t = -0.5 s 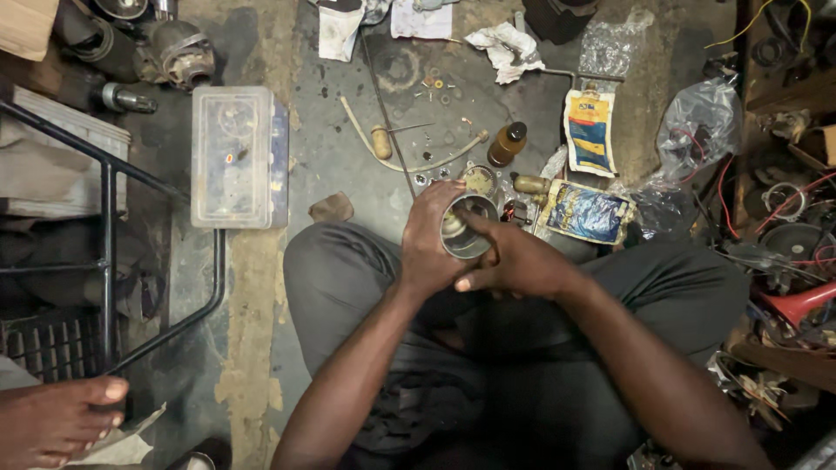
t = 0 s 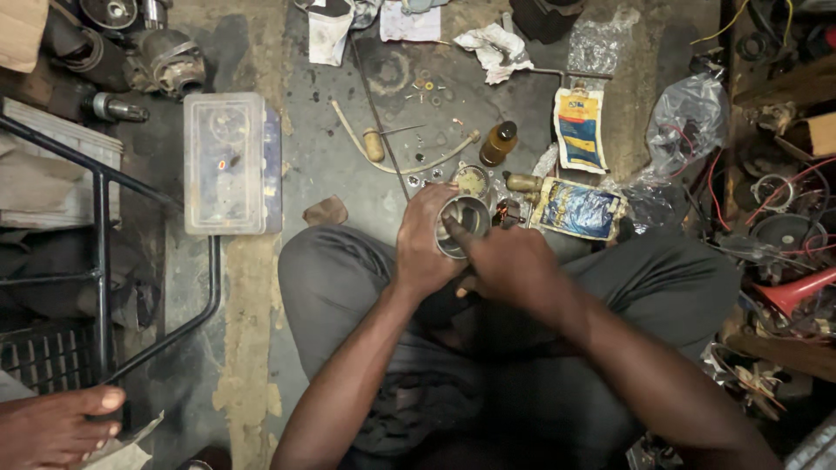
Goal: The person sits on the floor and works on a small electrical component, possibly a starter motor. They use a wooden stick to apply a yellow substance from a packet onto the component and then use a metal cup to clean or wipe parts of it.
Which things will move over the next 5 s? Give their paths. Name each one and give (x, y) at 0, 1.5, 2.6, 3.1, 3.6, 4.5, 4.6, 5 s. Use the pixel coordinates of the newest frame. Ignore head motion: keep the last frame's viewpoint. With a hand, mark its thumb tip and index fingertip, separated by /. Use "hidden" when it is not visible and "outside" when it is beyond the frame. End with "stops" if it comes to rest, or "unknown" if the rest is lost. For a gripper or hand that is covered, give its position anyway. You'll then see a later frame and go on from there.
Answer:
cylindrical metal cup (motor housing): (462, 227) (461, 230) (460, 226) (437, 215) (445, 216) (438, 212) stops
left hand: (477, 233)/(454, 190) (467, 233)/(455, 194) (472, 240)/(453, 195) (462, 227)/(423, 176) (468, 232)/(429, 180) (462, 222)/(422, 173) stops
right hand: (468, 293)/(454, 225) (482, 283)/(451, 228) (476, 297)/(447, 251) (504, 269)/(444, 206) (469, 302)/(426, 211) (469, 315)/(460, 220) (474, 310)/(464, 225) (496, 263)/(473, 218)

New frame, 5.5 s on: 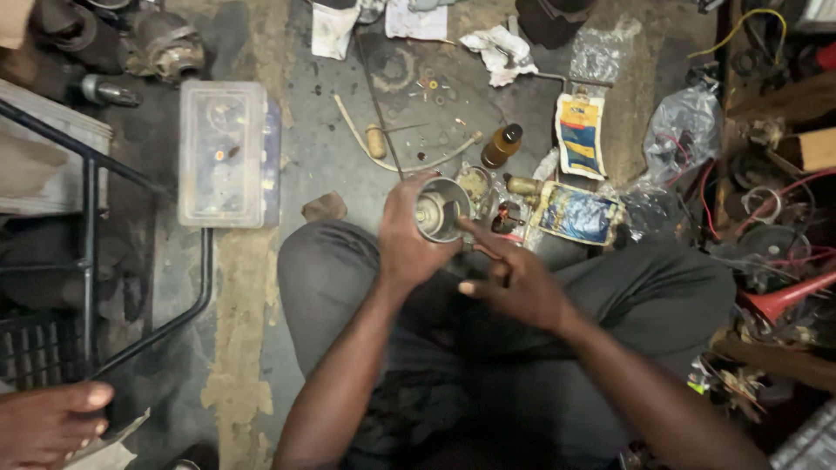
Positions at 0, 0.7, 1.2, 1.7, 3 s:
cylindrical metal cup (motor housing): (440, 210) (420, 203) (448, 226) stops
left hand: (459, 223)/(428, 174) (443, 214)/(404, 166) (455, 227)/(451, 191) (456, 231)/(454, 194) (466, 237)/(438, 185)
right hand: (463, 292)/(465, 218) (517, 243)/(480, 231) (482, 284)/(476, 232) (472, 303)/(461, 248) (453, 295)/(424, 222)

